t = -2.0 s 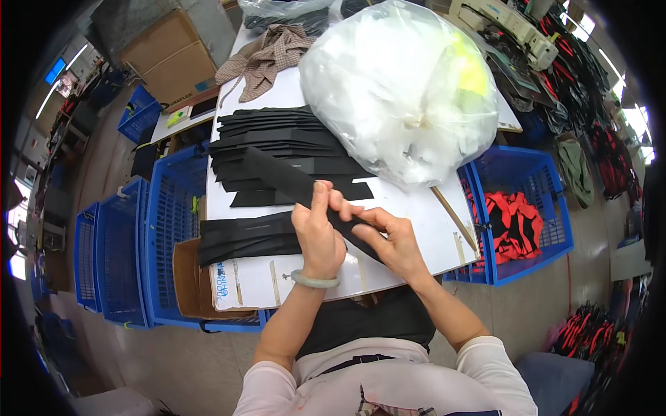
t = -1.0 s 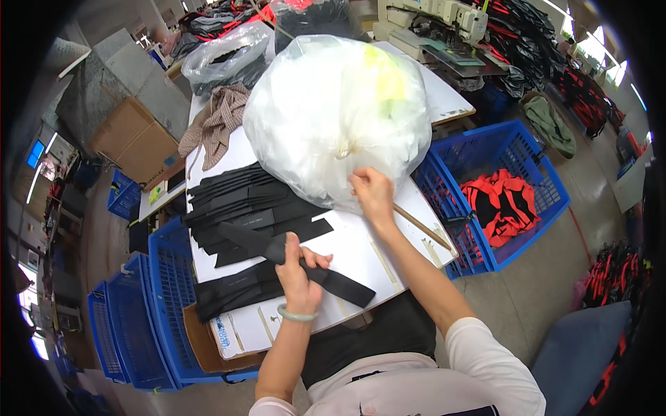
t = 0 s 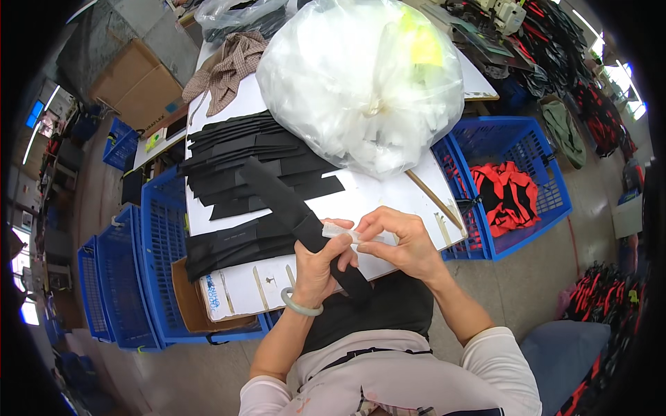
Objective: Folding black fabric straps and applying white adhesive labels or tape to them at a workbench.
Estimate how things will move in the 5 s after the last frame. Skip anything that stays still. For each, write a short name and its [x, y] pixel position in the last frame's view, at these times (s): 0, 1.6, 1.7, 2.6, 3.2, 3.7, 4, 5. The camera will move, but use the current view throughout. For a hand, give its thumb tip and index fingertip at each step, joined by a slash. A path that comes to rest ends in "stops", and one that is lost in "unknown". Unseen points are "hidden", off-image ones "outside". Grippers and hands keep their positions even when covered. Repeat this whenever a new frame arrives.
black fabric strap: [312, 233] [290, 236] [290, 236] [293, 234] [378, 254] [370, 257] stops
small translucent white strip: [341, 234] [319, 248] [320, 248] hidden hidden hidden hidden hidden
left hand: [350, 238]/[350, 226] [258, 207]/[284, 220] [257, 207]/[282, 219] [293, 228]/[332, 210] [380, 296]/[384, 262] [380, 287]/[389, 255] [379, 284]/[389, 253] [391, 276]/[396, 252]
right hand: [361, 250]/[366, 240] [338, 267]/[335, 255] [337, 269]/[333, 255] [356, 258]/[359, 251] [404, 266]/[401, 246] [408, 271]/[403, 252] [412, 263]/[403, 250] [417, 261]/[409, 249]

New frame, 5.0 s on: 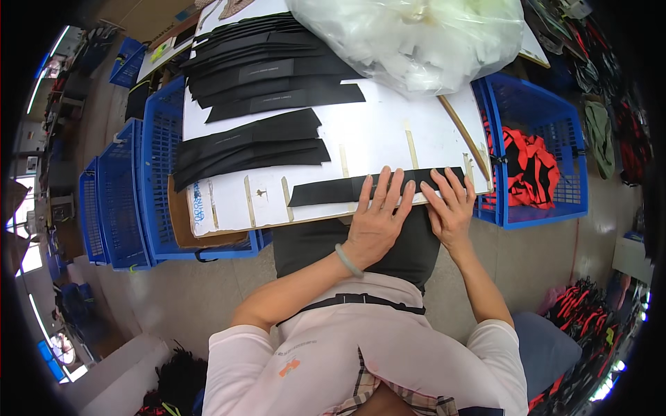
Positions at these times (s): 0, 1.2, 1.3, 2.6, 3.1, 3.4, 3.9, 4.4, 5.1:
black fabric strap: [381, 186] [383, 185] [386, 185] [380, 187] [377, 187] [380, 186] [254, 132] [244, 149] [235, 148]
black fabric strap: [275, 101] [275, 101] [275, 101] [275, 101] [275, 101] [275, 101] [275, 101] [273, 101] [289, 110]
left hand: [398, 211]/[409, 185] [387, 214]/[406, 183] [388, 214]/[404, 183] [396, 207]/[406, 185] [398, 207]/[404, 184] [401, 206]/[410, 185] [271, 155]/[272, 132] [262, 162]/[261, 144] [300, 107]/[315, 96]
right hand: [430, 202]/[423, 186] [302, 245]/[294, 212] [304, 232]/[304, 201] [430, 184]/[443, 170] [436, 179]/[452, 173] [440, 178]/[455, 173] [342, 111]/[341, 105] [300, 106]/[300, 102] [345, 158]/[354, 157]

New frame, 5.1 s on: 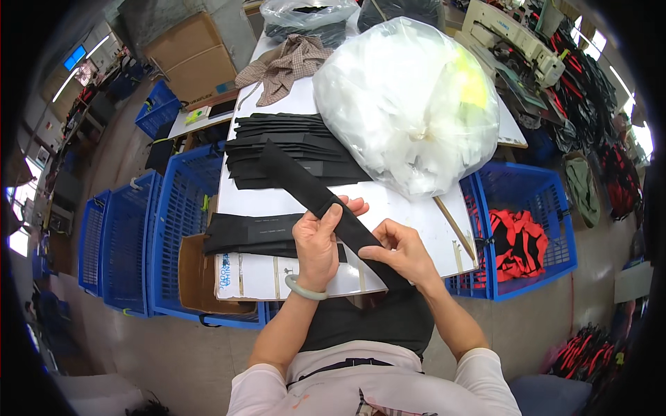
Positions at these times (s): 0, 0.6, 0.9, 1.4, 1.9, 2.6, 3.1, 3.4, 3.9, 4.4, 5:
black fabric strap: [328, 208] [344, 214] [351, 219] [354, 218] [363, 215] [342, 240] [344, 249] [328, 250] [354, 245] [350, 252] [335, 246]
small translucent white strip: hidden hidden hidden hidden hidden hidden [415, 154] [419, 173] [383, 240] [379, 254] [374, 273]
left hand: [337, 207]/[347, 199] [344, 200]/[360, 199] [340, 196]/[356, 200] [369, 210]/[379, 208] [350, 192]/[367, 197] [337, 205]/[345, 232] [339, 218]/[344, 243] [330, 222]/[333, 242] [387, 249]/[386, 232] [383, 255]/[384, 247] [314, 205]/[329, 223]
right hand: [364, 248]/[371, 247] [371, 246]/[378, 248] [377, 247]/[381, 240] [387, 243]/[391, 243] [383, 253]/[398, 232] [407, 169]/[409, 167] [404, 161]/[409, 158] [423, 189]/[430, 185] [398, 259]/[403, 252] [386, 266]/[391, 258] [382, 286]/[392, 280]

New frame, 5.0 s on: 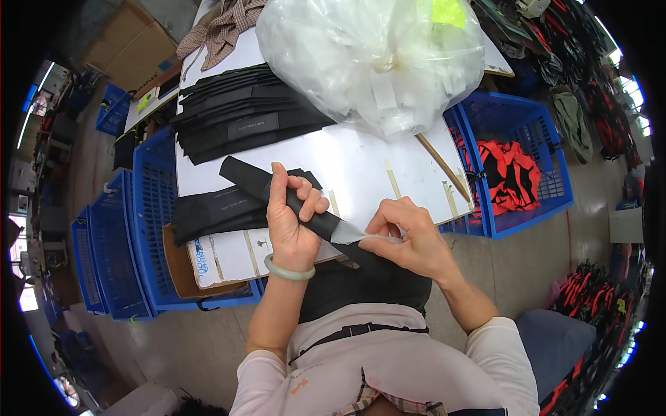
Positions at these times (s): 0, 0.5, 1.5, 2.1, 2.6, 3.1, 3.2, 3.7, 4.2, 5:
black fabric strap: [304, 209] [300, 205] [304, 203] [293, 197] [304, 213] [325, 212] [353, 182] [370, 226] [372, 227] [366, 227]
small translucent white strip: [354, 234] [355, 226] [336, 221] hidden hidden hidden hidden hidden hidden hidden
left hand: [271, 166]/[292, 184] [263, 172]/[294, 188] [266, 167]/[291, 184] [283, 179]/[308, 198] [325, 221]/[342, 227] [334, 206]/[343, 189] [314, 224]/[310, 210] [368, 267]/[381, 234] [379, 253]/[389, 225] [389, 244]/[400, 221]
right hand: [365, 248]/[377, 240] [359, 235]/[379, 236] [340, 239]/[344, 224] [343, 253]/[342, 229] [353, 260]/[367, 251] [385, 225]/[387, 212] [406, 210]/[409, 203] [419, 236]/[418, 218] [419, 234]/[417, 219] [423, 230]/[424, 214]

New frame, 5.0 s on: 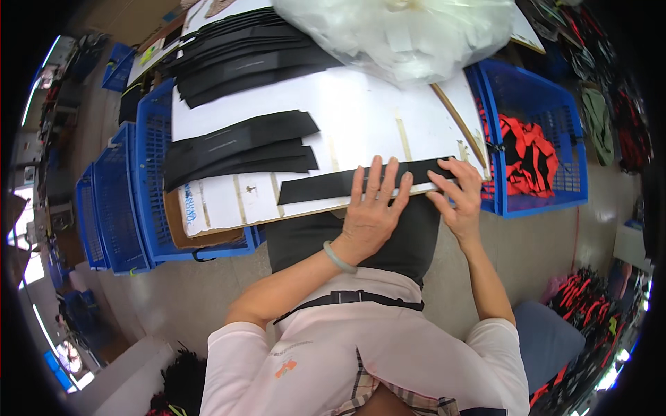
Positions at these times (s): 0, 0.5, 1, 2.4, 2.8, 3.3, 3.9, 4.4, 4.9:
black fabric strap: [369, 180] [367, 184] [378, 180] [374, 175] [313, 190] [233, 144] [214, 145] stops
black fabric strap: [255, 64] [255, 64] [255, 64] [255, 64] [255, 64] [256, 76] [271, 114] [305, 110] [288, 102]
left hand: [393, 202]/[408, 178] [388, 208]/[399, 181] [385, 204]/[406, 175] [400, 201]/[411, 174] [322, 187]/[333, 156] [270, 154]/[248, 122] [272, 103]/[300, 87] [304, 90]/[326, 102] [277, 76]/[304, 74]
right hand: [432, 193]/[435, 175] [402, 169]/[405, 157] [432, 172]/[445, 159] [452, 167]/[464, 162] [450, 165]/[458, 164] [280, 70]/[275, 60] [333, 152]/[347, 154] [356, 151]/[360, 159] [341, 150]/[354, 124]

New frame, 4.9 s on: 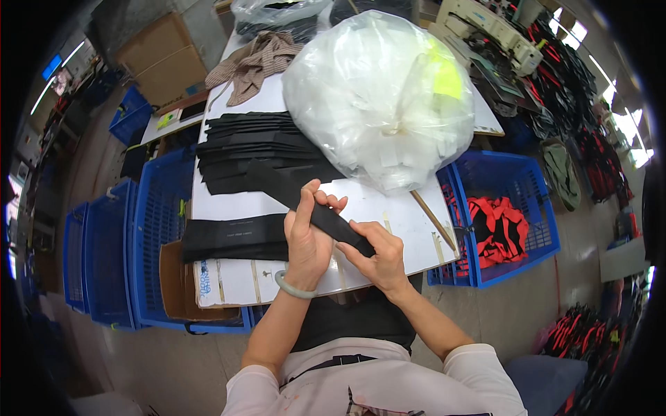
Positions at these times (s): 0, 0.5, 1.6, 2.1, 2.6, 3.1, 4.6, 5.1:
black fabric strap: [310, 209] [315, 217] [335, 237] [319, 234] [313, 236] [304, 229] [296, 224] [298, 221]
small translucent white strip: hidden [385, 156] [364, 240] [360, 242] [357, 263] [345, 256] hidden hidden
left hand: [304, 188]/[320, 187] [307, 183]/[320, 216] [369, 242]/[362, 240] [296, 194]/[316, 212] [284, 200]/[310, 221] [271, 196]/[297, 215] [268, 190]/[292, 211] [302, 201]/[313, 228]
right hand: [343, 246]/[353, 227] [384, 172]/[393, 172] [361, 253]/[370, 243] [363, 255]/[374, 248] [354, 269]/[373, 264] [354, 273]/[364, 266] [321, 290]/[324, 252] [331, 279]/[331, 257]

